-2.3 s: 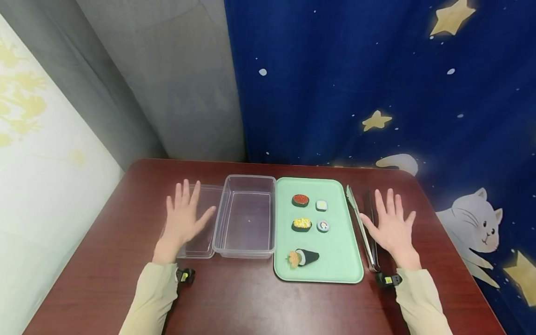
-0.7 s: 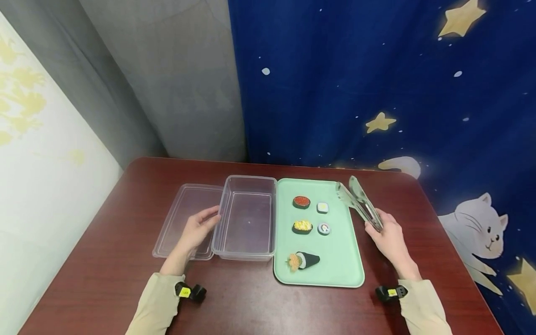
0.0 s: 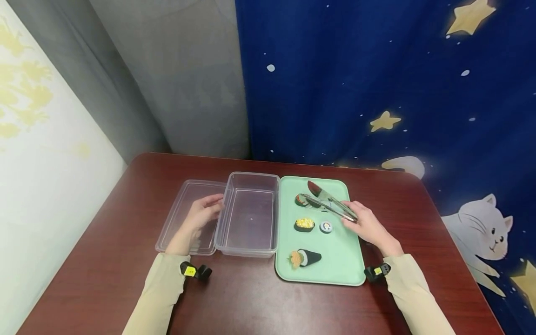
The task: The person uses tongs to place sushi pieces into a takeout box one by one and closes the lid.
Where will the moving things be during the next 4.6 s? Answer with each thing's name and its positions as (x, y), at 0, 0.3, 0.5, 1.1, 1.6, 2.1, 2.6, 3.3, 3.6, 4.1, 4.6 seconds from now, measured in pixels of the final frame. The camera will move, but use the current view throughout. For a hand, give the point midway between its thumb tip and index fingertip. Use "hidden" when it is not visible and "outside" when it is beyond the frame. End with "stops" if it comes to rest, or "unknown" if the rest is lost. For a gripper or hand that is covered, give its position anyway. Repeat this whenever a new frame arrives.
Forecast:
metal tongs: (330, 204) (329, 204) (328, 205) (326, 205) (326, 204) (326, 192) (309, 183) (267, 187) (261, 189) stops
red roe sushi: (302, 199) (302, 199) (302, 199) (306, 198) (306, 198) (305, 186) (285, 178) (247, 185) (243, 188) (242, 190) (242, 192)
right hand: (337, 212) (334, 212) (335, 211) (333, 210) (333, 209) (335, 199) (317, 188) (275, 187) (269, 188) (265, 189) (264, 191)

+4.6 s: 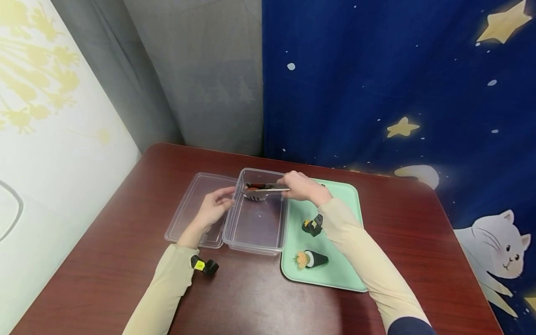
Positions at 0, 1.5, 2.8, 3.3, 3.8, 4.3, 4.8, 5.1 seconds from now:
metal tongs: (269, 188) (307, 185) (357, 212) (357, 213) (358, 210) (351, 200) (327, 189) (310, 185)
white square sushi: (334, 209) (334, 209) (334, 209) (335, 206) (336, 202) (328, 191) (302, 183) (286, 181)
right hand: (275, 189) (316, 192) (364, 221) (364, 221) (365, 218) (360, 208) (336, 195) (318, 191)

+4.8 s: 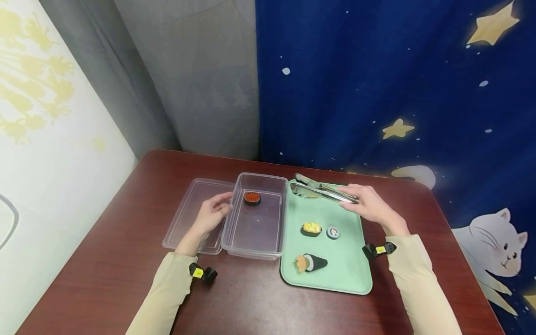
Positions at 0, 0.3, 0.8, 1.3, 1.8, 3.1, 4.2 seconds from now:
metal tongs: (325, 192) (308, 189) (290, 189) (285, 190) (282, 191) (279, 192) (297, 193)
white square sushi: (300, 187) (283, 185) (270, 189) (269, 192) (267, 195) (269, 198) (271, 202)
right hand: (334, 197) (316, 194) (297, 191) (293, 191) (289, 190) (286, 194) (306, 193)

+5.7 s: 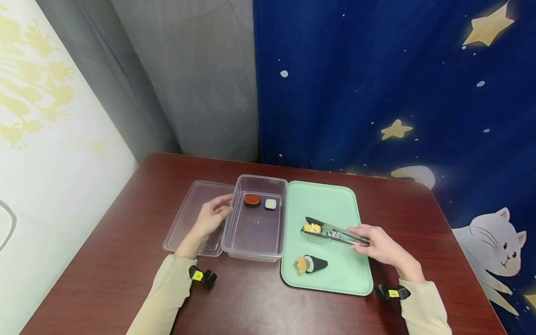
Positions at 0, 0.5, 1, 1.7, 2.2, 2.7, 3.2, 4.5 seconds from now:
metal tongs: (337, 234) (336, 234) (337, 227) (328, 206) (297, 200) (275, 204) (266, 205) (268, 206)
yellow corn sushi: (312, 229) (311, 229) (313, 222) (303, 200) (273, 198) (252, 206) (246, 209) (248, 216)
right hand: (345, 240) (344, 239) (346, 233) (338, 210) (306, 204) (283, 206) (274, 207) (276, 207)

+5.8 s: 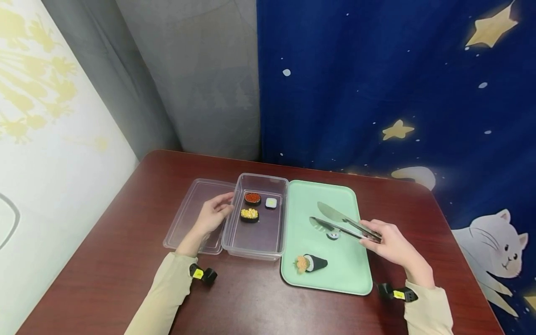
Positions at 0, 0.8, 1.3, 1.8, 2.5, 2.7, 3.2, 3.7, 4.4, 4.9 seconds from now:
metal tongs: (346, 225) (354, 235) (349, 231) (335, 208) (294, 201) (289, 203) (284, 206) (280, 207) stops
round maki roll: (332, 234) (333, 229) (328, 224) (311, 203) (275, 204) (271, 206) (268, 211) stops
right hand: (355, 234) (362, 244) (358, 239) (343, 216) (303, 204) (297, 205) (293, 208) (290, 209) stops

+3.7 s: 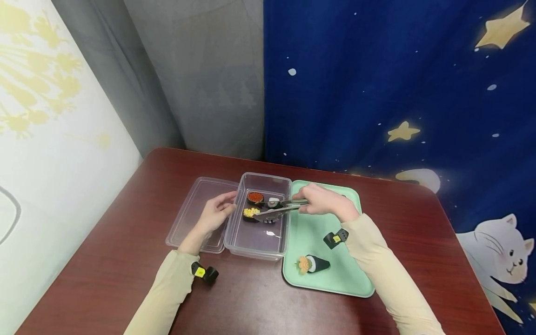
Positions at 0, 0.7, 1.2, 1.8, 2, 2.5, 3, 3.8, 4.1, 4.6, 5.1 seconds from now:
metal tongs: (283, 207) (281, 206) (281, 206) (282, 205) (285, 199) (288, 193) (288, 197) (287, 205) stops
right hand: (293, 209) (292, 209) (289, 207) (291, 206) (295, 202) (297, 192) (299, 194) (296, 207) (294, 205) (298, 200) (296, 200)

